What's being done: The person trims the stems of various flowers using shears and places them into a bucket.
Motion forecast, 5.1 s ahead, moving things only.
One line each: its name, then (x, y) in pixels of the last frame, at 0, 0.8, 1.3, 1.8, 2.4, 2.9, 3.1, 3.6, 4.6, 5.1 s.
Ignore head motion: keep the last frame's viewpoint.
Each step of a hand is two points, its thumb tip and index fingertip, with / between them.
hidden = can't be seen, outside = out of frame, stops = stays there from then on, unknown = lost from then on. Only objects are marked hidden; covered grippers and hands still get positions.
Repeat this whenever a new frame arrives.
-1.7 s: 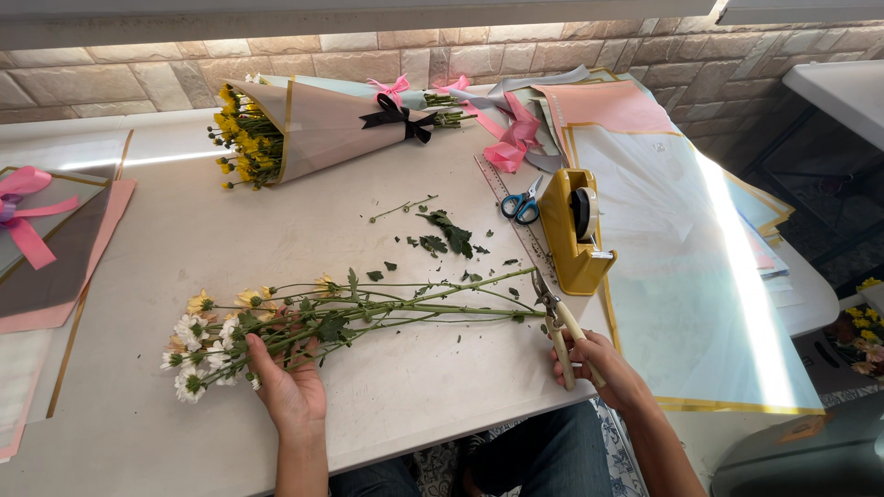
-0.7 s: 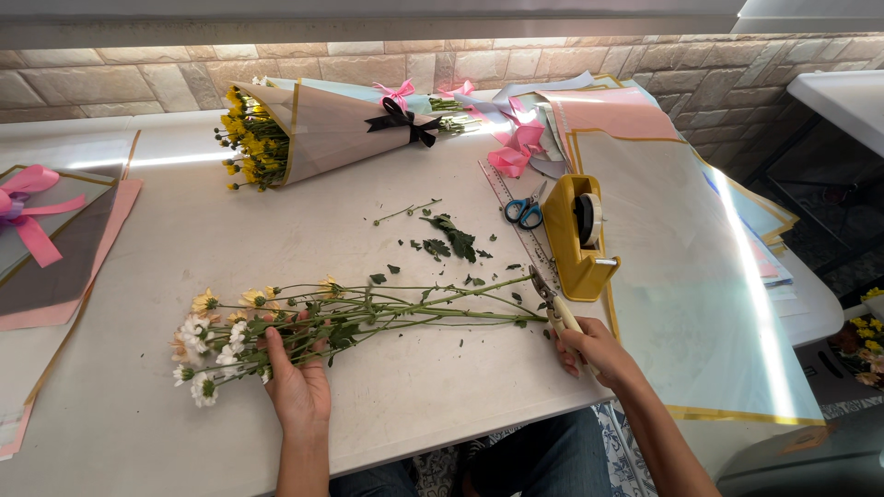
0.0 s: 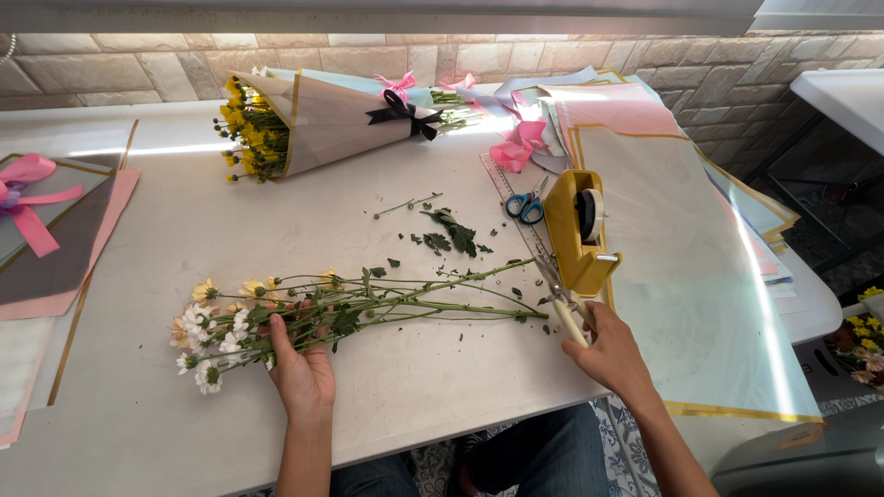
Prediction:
cream-handled pruning shears: (566, 304) (504, 311) (501, 307) (509, 305) (501, 305) (496, 310) (499, 311) (495, 310) (512, 308) (519, 308)
left hand: (277, 318)/(274, 309) (282, 319)/(277, 304) (284, 319)/(279, 304) (283, 321)/(275, 307) (308, 316)/(289, 304) (304, 317)/(283, 312) (303, 311)/(283, 307) (306, 307)/(283, 305) (302, 309)/(290, 304) (304, 308)/(294, 301)
right hand: (568, 344)/(579, 320) (514, 351)/(527, 307) (521, 344)/(526, 319) (517, 346)/(531, 311) (523, 333)/(521, 290) (512, 337)/(514, 293) (514, 341)/(516, 296) (512, 342)/(512, 295) (523, 343)/(528, 297) (530, 342)/(537, 295)

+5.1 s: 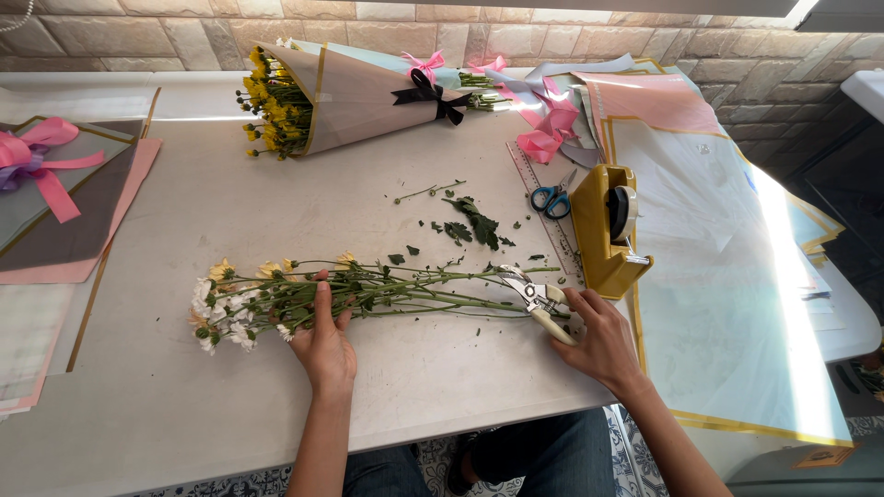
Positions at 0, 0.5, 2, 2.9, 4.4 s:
left hand: (324, 289)/(314, 281) (328, 290)/(293, 288) (331, 292)/(289, 290) (335, 295)/(290, 290) (342, 289)/(319, 288)
right hand: (551, 338)/(561, 291) (546, 348)/(559, 304) (547, 346)/(559, 311) (538, 352)/(551, 318) (548, 342)/(557, 294)

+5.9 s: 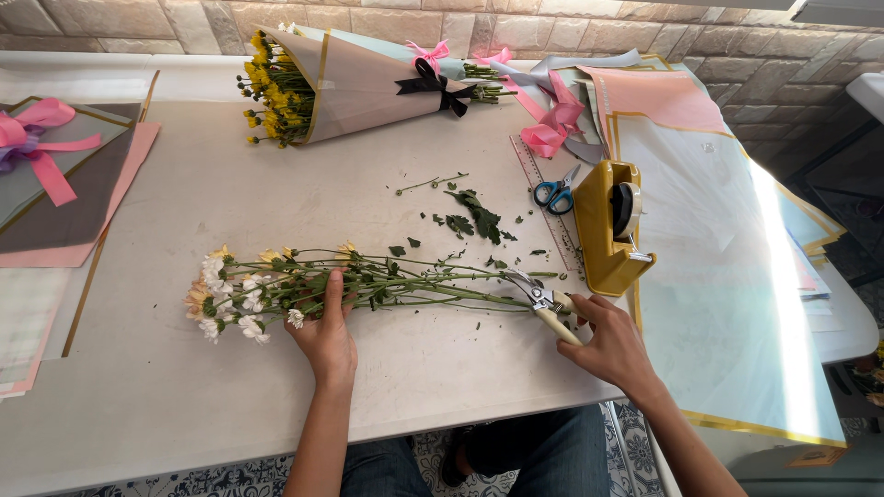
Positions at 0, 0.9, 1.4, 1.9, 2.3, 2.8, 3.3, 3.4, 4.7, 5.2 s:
left hand: (337, 275)/(318, 275) (342, 278)/(317, 278) (342, 277)/(317, 278) (340, 274)/(319, 276) (339, 274)/(319, 277) (348, 278)/(329, 277) (345, 277)/(328, 278) (344, 277)/(326, 278) (341, 255)/(310, 256) (342, 251)/(309, 257)
right hand: (555, 344)/(569, 305) (557, 334)/(570, 306) (546, 345)/(567, 307) (547, 344)/(566, 304) (553, 340)/(565, 302) (570, 329)/(580, 282) (573, 321)/(574, 275) (573, 320)/(573, 275) (585, 321)/(579, 274) (578, 318)/(574, 275)

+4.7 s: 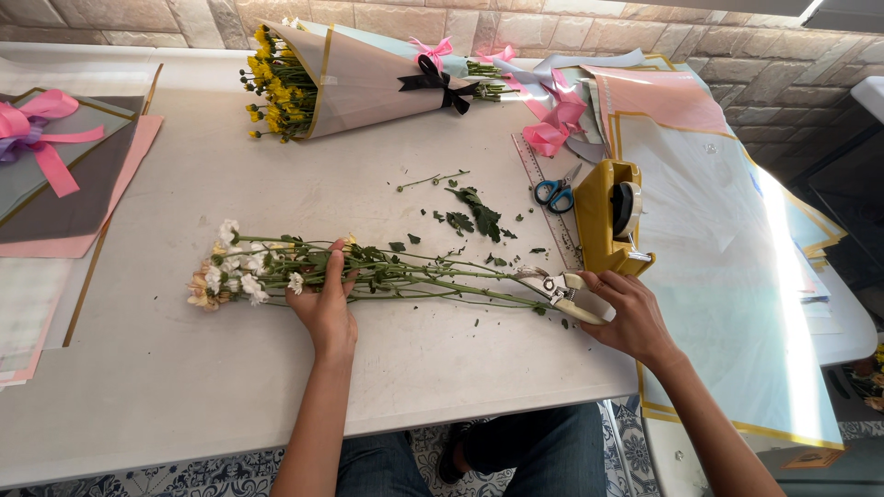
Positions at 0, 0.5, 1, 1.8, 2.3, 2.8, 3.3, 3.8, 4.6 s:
cream-handled pruning shears: (559, 293) (556, 293) (566, 287) (524, 281) (530, 223) (510, 216) (507, 220) (508, 223) (510, 226)
bunch of white and peach flowers: (343, 272) (342, 271) (342, 270) (348, 273) (351, 271) (363, 268) (359, 264) stops
left hand: (342, 251)/(310, 251) (342, 247)/(309, 252) (339, 247)/(310, 248) (360, 255)/(340, 243) (353, 249)/(339, 247) (358, 250)/(344, 242) (324, 244)/(298, 244) (326, 237)/(296, 238) (281, 257)/(278, 272)
right hand: (584, 320)/(579, 274) (577, 317)/(573, 274) (583, 315)/(584, 274) (532, 323)/(540, 275) (528, 253)/(546, 231) (505, 245)/(531, 211) (500, 249)/(528, 210) (501, 236)/(528, 211) (470, 276)/(466, 273)

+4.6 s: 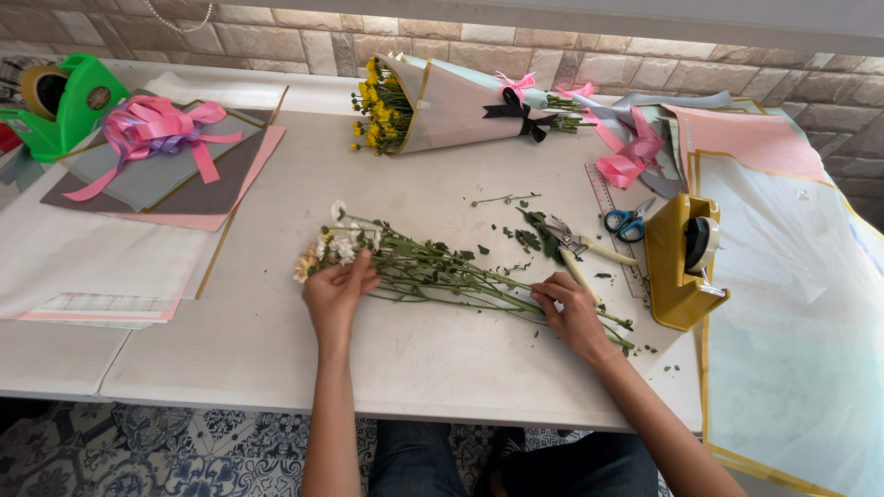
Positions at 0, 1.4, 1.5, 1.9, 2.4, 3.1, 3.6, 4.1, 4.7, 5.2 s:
left hand: (372, 250)/(365, 264) (654, 349)/(686, 324) (694, 373)/(731, 353) outside outside outside outside outside outside outside
right hand: (534, 292)/(530, 288) (664, 328)/(655, 326) (708, 356)/(698, 356) outside outside outside outside outside outside outside

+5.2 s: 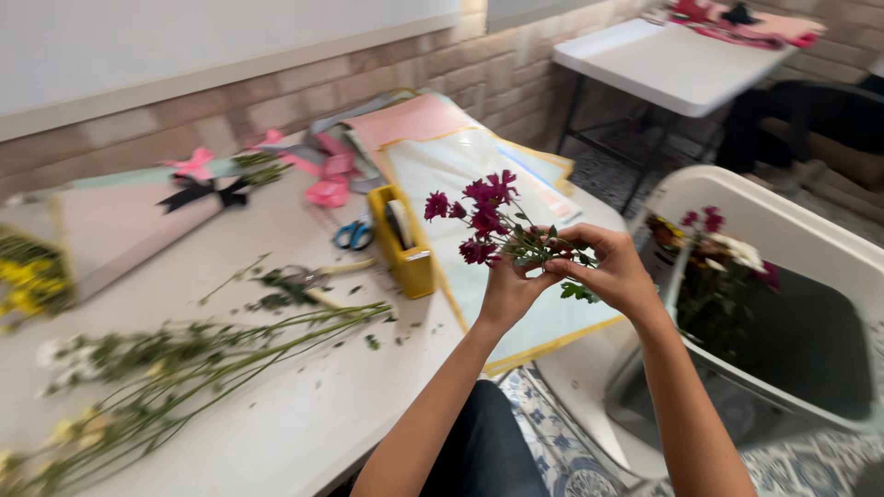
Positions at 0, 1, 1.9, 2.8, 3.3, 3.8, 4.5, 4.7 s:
cream-handled pruning shears: (315, 280) (315, 280) (315, 280) (315, 280) (315, 280) (322, 278) (326, 265) (330, 263)
bunch of magenta flowers: (514, 237) (153, 381) (148, 403) (144, 415) stops
left hand: (567, 267)/(559, 234) (231, 365)/(184, 342) (169, 395)/(104, 420) (308, 328)/(313, 326) (303, 324)/(306, 327) stops
right hand: (548, 263)/(550, 243) (164, 402)/(145, 374) (323, 316)/(325, 322) (331, 320)/(334, 319) (313, 297)/(316, 263) (319, 306)/(313, 256) (303, 289)/(322, 245) (300, 273)/(324, 249)

